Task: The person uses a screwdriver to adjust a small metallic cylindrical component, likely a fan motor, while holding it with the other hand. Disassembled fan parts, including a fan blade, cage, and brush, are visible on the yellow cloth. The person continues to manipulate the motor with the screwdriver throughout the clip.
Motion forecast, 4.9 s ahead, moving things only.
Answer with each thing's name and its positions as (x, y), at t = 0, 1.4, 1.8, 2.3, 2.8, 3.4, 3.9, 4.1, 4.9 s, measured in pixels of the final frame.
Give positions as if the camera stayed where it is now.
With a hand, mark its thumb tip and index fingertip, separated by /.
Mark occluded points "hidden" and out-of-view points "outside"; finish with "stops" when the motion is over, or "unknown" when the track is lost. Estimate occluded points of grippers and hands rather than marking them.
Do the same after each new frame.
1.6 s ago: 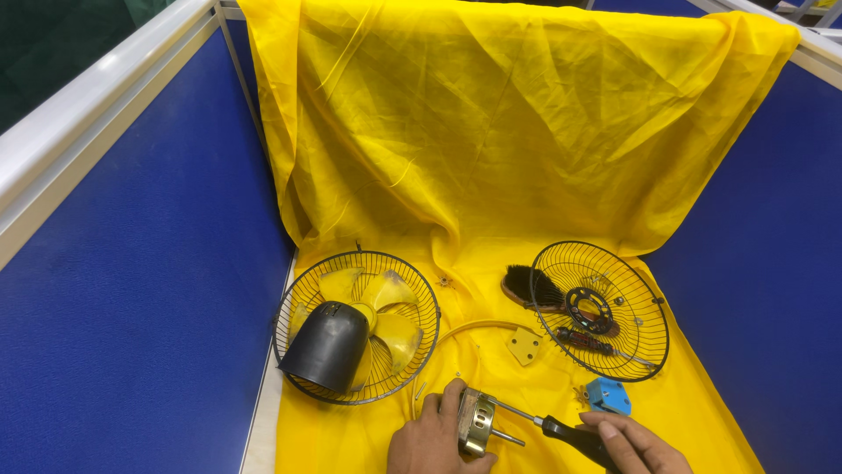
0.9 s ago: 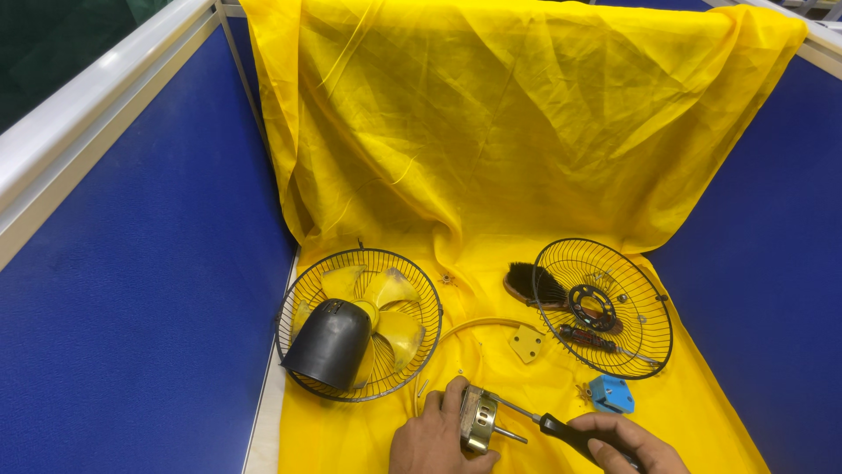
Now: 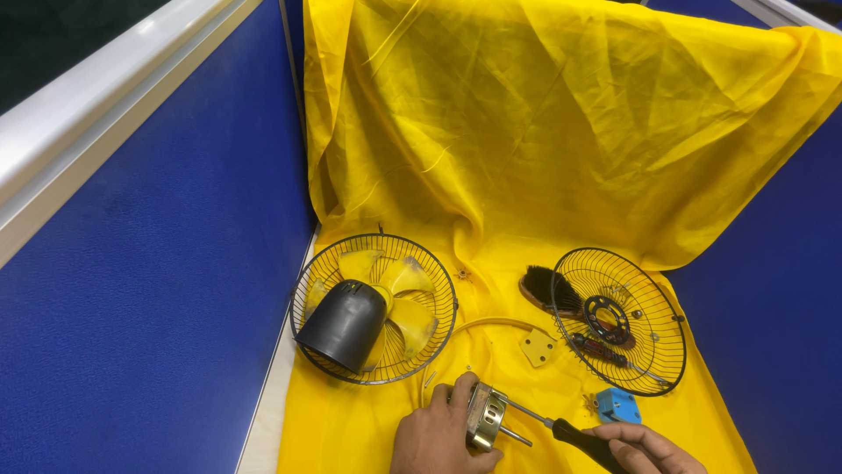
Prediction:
black-handled screwdriver: (567, 432) (763, 364) (755, 370) (698, 391) (776, 389) (619, 414) (613, 418) (602, 416) (574, 469)
right hand: (621, 447)/(607, 437) (769, 369)/(742, 353) (775, 364)/(743, 349) (734, 380)/(704, 367) (772, 382)/(725, 365) (645, 419)/(627, 408) (620, 433)/(609, 421) (614, 444)/(605, 430) outside

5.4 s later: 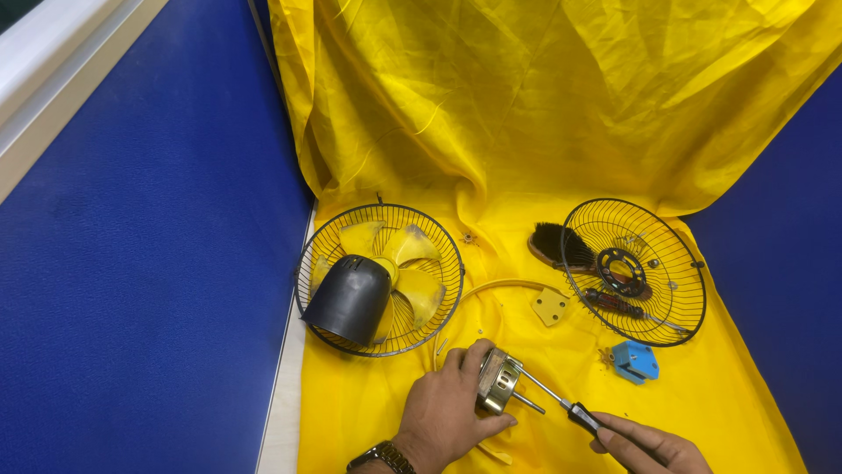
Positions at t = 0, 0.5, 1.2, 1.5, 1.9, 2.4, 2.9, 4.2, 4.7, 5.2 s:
black-handled screwdriver: (580, 416) (581, 413) (585, 405) (591, 393) stops
right hand: (608, 437)/(601, 423) (599, 439)/(596, 415) (633, 395)/(609, 405) (621, 407)/(625, 394) (629, 398)/(611, 389) (639, 386)/(623, 386) (621, 404)/(623, 393) (631, 403)/(626, 401) (626, 405)/(633, 387) (619, 407)/(619, 398)

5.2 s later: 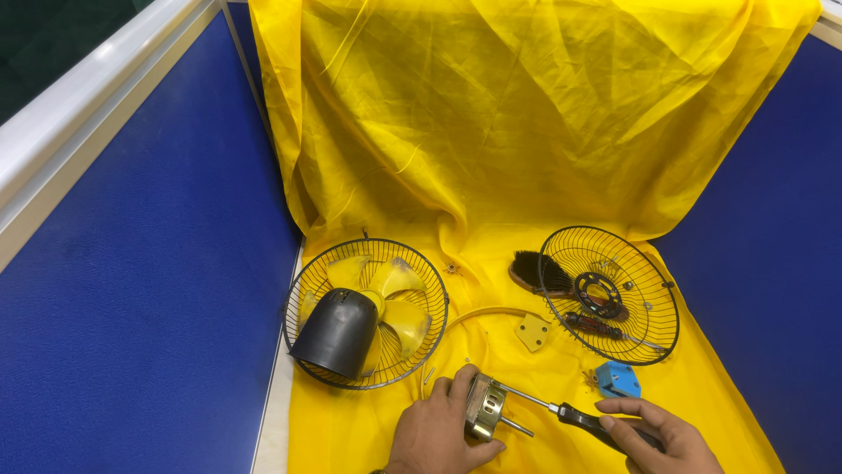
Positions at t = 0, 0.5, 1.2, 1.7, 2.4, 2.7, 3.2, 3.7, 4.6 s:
right hand: (604, 423)/(604, 414) (614, 416)/(602, 410) (616, 400)/(600, 395) (601, 423)/(606, 406) (615, 420)/(603, 413) (602, 441)/(599, 409) (621, 411)/(616, 395) (621, 406)/(609, 394) (604, 410)/(600, 393)

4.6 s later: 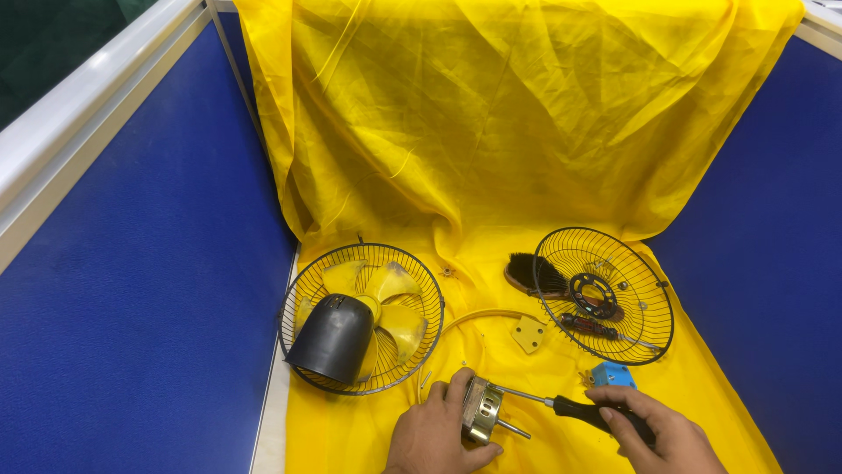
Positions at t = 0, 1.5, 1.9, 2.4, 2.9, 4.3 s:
black-handled screwdriver: (568, 408) (594, 399) (580, 416) (571, 413) (570, 414) (566, 399)
right hand: (600, 411)/(596, 394) (654, 396)/(640, 390) (638, 413)/(622, 415) (627, 410)/(611, 412) (628, 408)/(609, 409) (609, 385)/(594, 386)

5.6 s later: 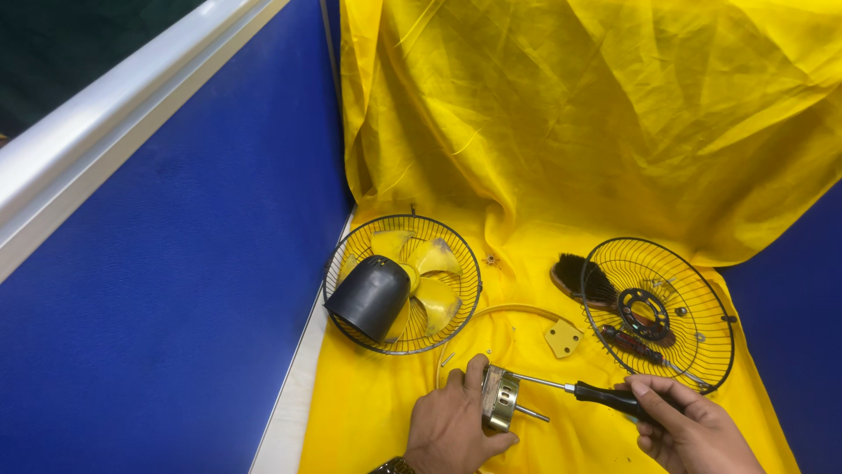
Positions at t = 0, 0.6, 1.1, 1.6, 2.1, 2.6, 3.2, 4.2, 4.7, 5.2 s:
right hand: (644, 392)/(629, 389) (638, 399)/(631, 377) (644, 389)/(635, 382) (638, 401)/(630, 398) (637, 409)/(631, 395) (643, 404)/(639, 388) (658, 379)/(645, 372) (643, 407)/(632, 398) (640, 418)/(640, 394) (647, 371)/(640, 360)

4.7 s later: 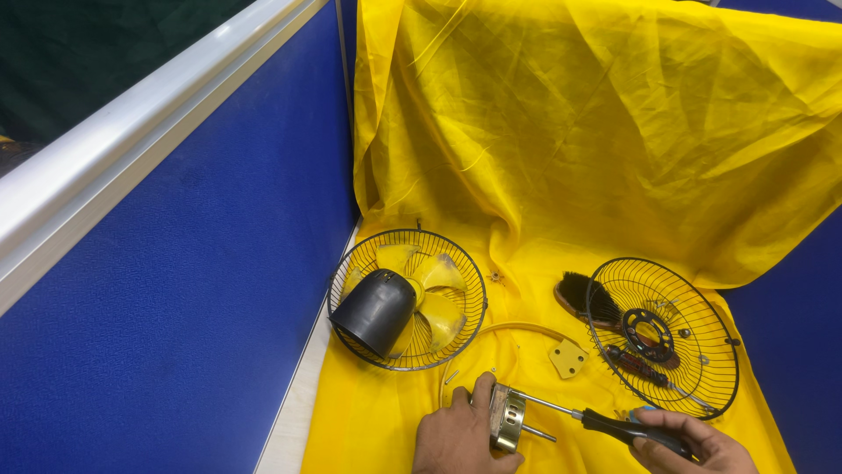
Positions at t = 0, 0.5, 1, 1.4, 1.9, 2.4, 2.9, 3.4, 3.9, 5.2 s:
right hand: (645, 447)/(645, 423) (655, 400)/(647, 388) (664, 401)/(649, 394) (663, 404)/(647, 396) (666, 438)/(645, 426) (646, 449)/(636, 423) (636, 449)/(644, 425) (646, 428)/(637, 424) (653, 429)/(645, 412) (621, 449)/(623, 422)

